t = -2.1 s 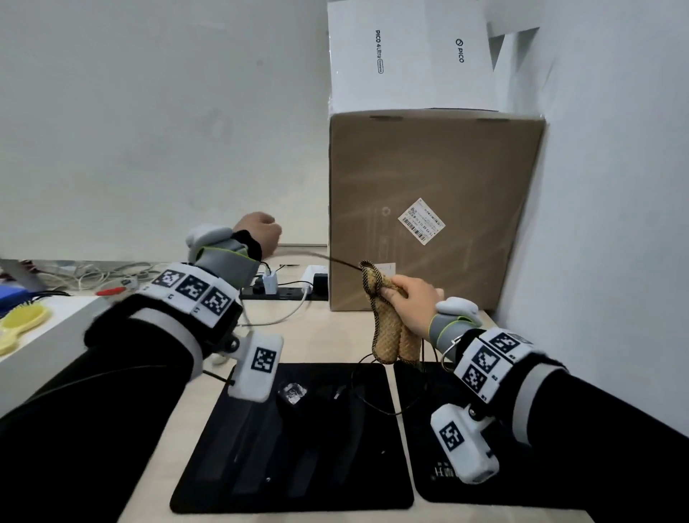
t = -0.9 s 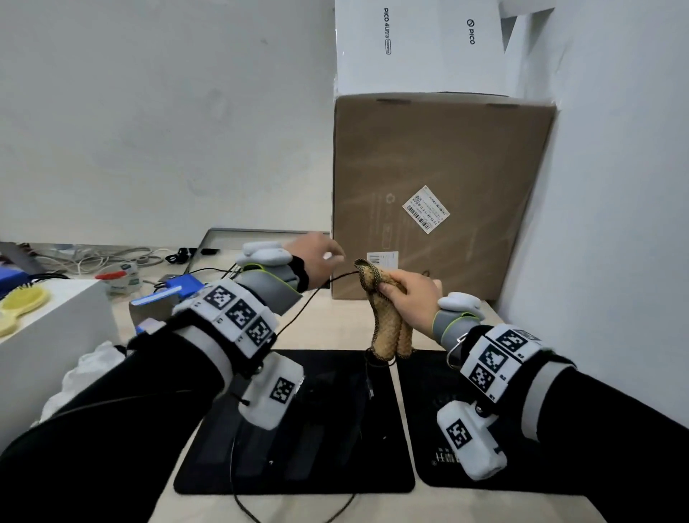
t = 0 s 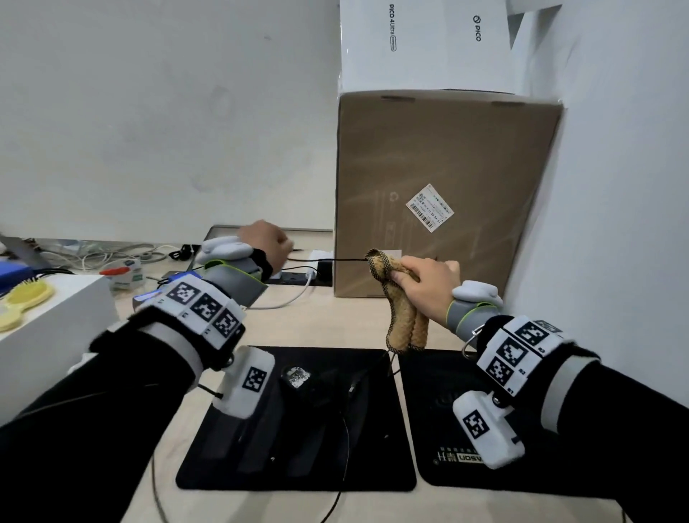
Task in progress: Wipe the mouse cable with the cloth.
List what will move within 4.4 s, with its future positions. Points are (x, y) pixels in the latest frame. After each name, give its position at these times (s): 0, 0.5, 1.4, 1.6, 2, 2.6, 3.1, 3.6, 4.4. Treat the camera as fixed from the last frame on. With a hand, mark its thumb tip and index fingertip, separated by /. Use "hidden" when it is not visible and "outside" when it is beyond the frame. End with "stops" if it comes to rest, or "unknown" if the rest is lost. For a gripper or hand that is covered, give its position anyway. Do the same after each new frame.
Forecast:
tan cleaning cloth: (402, 307) (399, 304) (381, 310) (389, 284) (424, 242) (386, 328) (390, 303) (403, 302) (379, 297)
left hand: (289, 239)/(286, 252) (315, 227)/(321, 246) (357, 261)/(363, 257) (351, 262)/(353, 269) (325, 253)/(331, 268) (340, 259)/(329, 272) (324, 266)/(324, 274) (270, 218)/(277, 233) (362, 264)/(358, 274)
right hand: (394, 268)/(397, 282) (393, 266)/(398, 281) (377, 273)/(375, 282) (404, 257)/(396, 256) (429, 217)/(417, 217) (350, 282)/(368, 271) (381, 251)/(394, 258) (390, 264)/(398, 275) (361, 252)/(359, 252)

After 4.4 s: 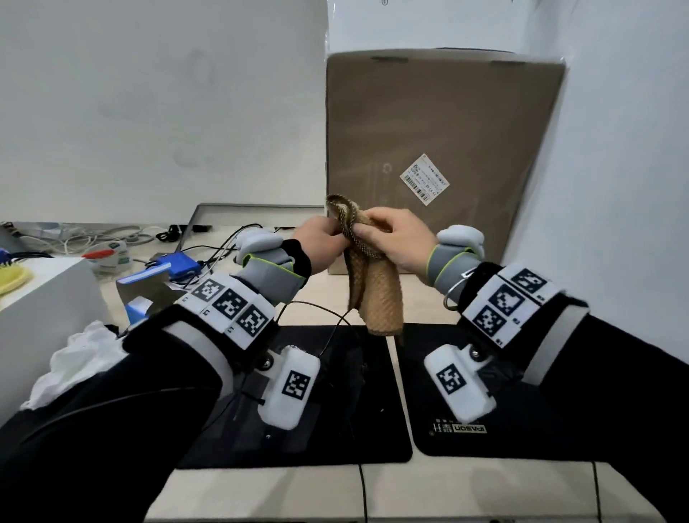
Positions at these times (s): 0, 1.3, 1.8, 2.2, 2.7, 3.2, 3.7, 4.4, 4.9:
tan cleaning cloth: (374, 272) (393, 276) (434, 294) (433, 300) (404, 297) (417, 300) (413, 314) (403, 282) (389, 316)
left hand: (355, 237)/(351, 248) (344, 232)/(356, 209) (273, 217)/(276, 233) (257, 250)/(262, 239) (369, 244)/(364, 241) (293, 245)/(288, 258) (361, 260)/(354, 265) (321, 245)/(326, 262) (332, 249)/(334, 269)
right hand: (353, 225)/(351, 225) (364, 237)/(369, 247) (418, 258)/(414, 258) (424, 268)/(424, 275) (385, 259)/(381, 264) (399, 267)/(395, 271) (378, 278)/(379, 287) (393, 245)/(384, 242) (359, 287)/(364, 296)

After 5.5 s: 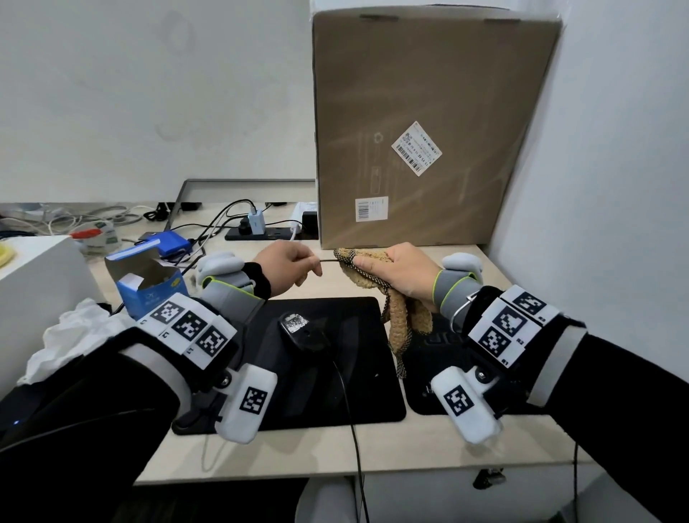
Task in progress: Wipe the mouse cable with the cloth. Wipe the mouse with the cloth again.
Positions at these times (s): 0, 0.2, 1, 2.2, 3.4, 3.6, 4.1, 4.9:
tan cleaning cloth: (396, 303) (390, 313) (400, 307) (436, 238) (341, 257) (331, 294) (412, 285) (351, 308)
black wired mouse: (304, 333) (304, 333) (304, 290) (411, 292) (367, 302) (358, 271) (353, 275) (346, 275)
left hand: (316, 257)/(319, 273) (312, 315)/(321, 300) (326, 292)/(312, 278) (370, 254)/(422, 270) (357, 264)/(385, 266) (358, 273)/(371, 270) (321, 246)/(368, 256) (321, 251)/(381, 267)
right hand: (352, 256)/(382, 281) (359, 283)/(363, 295) (378, 266)/(382, 281) (435, 222)/(425, 220) (357, 265)/(343, 241) (347, 311)/(339, 281) (428, 245)/(416, 263) (366, 344)/(347, 310)

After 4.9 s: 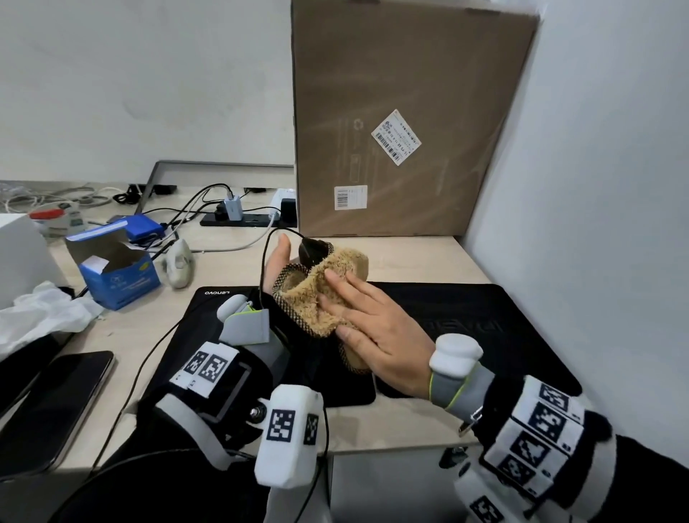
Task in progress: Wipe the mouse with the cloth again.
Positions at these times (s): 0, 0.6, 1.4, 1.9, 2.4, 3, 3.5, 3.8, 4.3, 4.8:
tan cleaning cloth: (321, 291) (372, 279) (373, 301) (339, 273) (346, 278) (347, 245) (336, 277) (336, 284) (394, 254) (328, 278)
black wired mouse: (314, 257) (333, 261) (366, 252) (333, 245) (325, 263) (331, 286) (330, 290) (320, 291) (334, 282) (323, 293)
left hand: (292, 234)/(353, 253) (316, 233)/(345, 234) (344, 234)/(370, 243) (309, 240)/(368, 255) (299, 243)/(356, 248) (312, 244)/(363, 253) (307, 247)/(353, 248) (290, 243)/(340, 256) (328, 264)/(306, 248) (280, 250)/(325, 260)
right hand: (334, 327)/(317, 293) (405, 237)/(355, 241) (362, 244)/(367, 240) (335, 295)/(326, 253) (346, 265)/(338, 252) (335, 252)/(327, 223) (337, 262)/(325, 249) (359, 296)/(339, 294) (410, 192)/(381, 192) (330, 272)/(316, 262)

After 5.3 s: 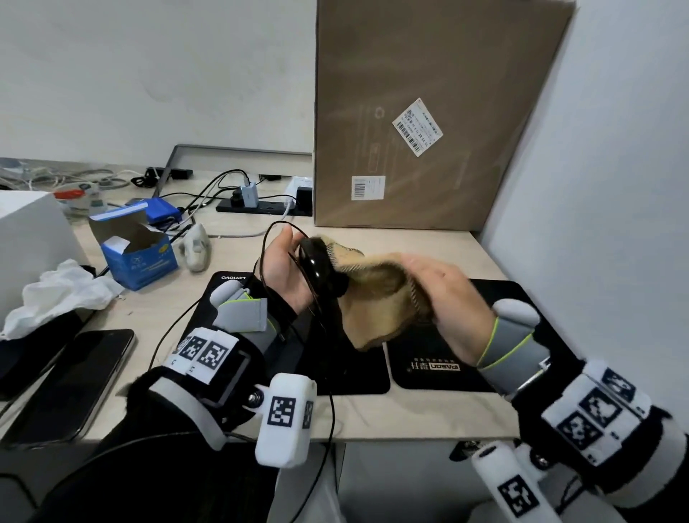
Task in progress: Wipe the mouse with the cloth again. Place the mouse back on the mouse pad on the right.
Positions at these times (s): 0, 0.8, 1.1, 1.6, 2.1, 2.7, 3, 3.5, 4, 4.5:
tan cleaning cloth: (375, 295) (375, 232) (363, 259) (396, 273) stops
black wired mouse: (321, 270) (317, 262) (324, 259) (357, 240) (506, 174) outside outside outside (625, 208) outside
left hand: (291, 225)/(324, 235) (312, 239)/(305, 236) (321, 241)/(326, 217) (362, 219)/(354, 196) (447, 174)/(463, 181) (559, 236)/(571, 261) (552, 191)/(542, 222) (606, 100)/(629, 130) (558, 171)/(575, 187) (635, 7)/outside
right hand: (399, 257)/(376, 262) (392, 187)/(381, 172) (365, 242)/(352, 238) (369, 220)/(369, 217) (482, 176)/(491, 161) outside outside outside (625, 187)/(604, 200) outside

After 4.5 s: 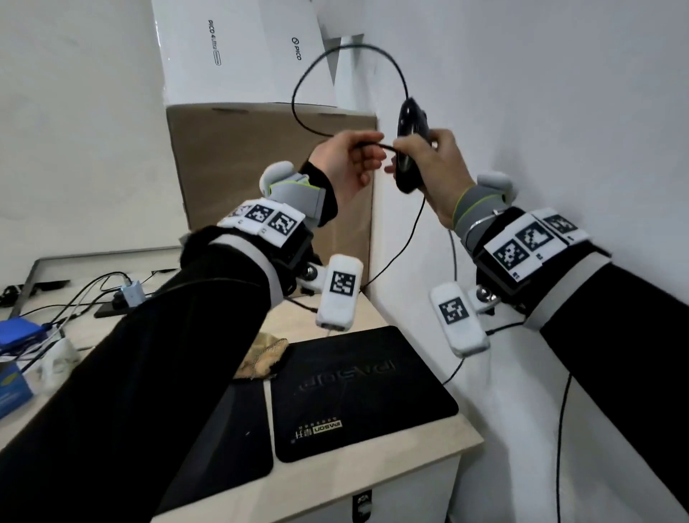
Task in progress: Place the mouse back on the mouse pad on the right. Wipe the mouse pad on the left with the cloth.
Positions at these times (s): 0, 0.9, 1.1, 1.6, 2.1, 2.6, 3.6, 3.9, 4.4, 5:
tan cleaning cloth: (262, 356) (262, 356) (262, 356) (262, 356) (262, 356) (262, 356) (258, 341) (275, 355) (277, 379) (256, 386)
black wired mouse: (410, 146) (372, 305) (388, 312) (358, 303) (345, 361) (349, 360) hidden hidden (351, 349) hidden
left hand: (362, 141)/(378, 139) (335, 305)/(345, 327) (327, 321)/(332, 327) (306, 361)/(309, 360) (301, 373)/(297, 359) (312, 367)/(313, 357) (263, 337)/(267, 329) (267, 351)/(283, 337) (272, 376)/(268, 377) (216, 394)/(231, 374)
right hand: (392, 139)/(408, 141) (353, 301)/(374, 298) (365, 307)/(401, 305) (342, 299)/(360, 295) (326, 377)/(367, 352) (332, 384)/(365, 352) (286, 333)/(292, 315) (288, 335)/(298, 319) (293, 398)/(294, 380) (286, 357)/(287, 354)

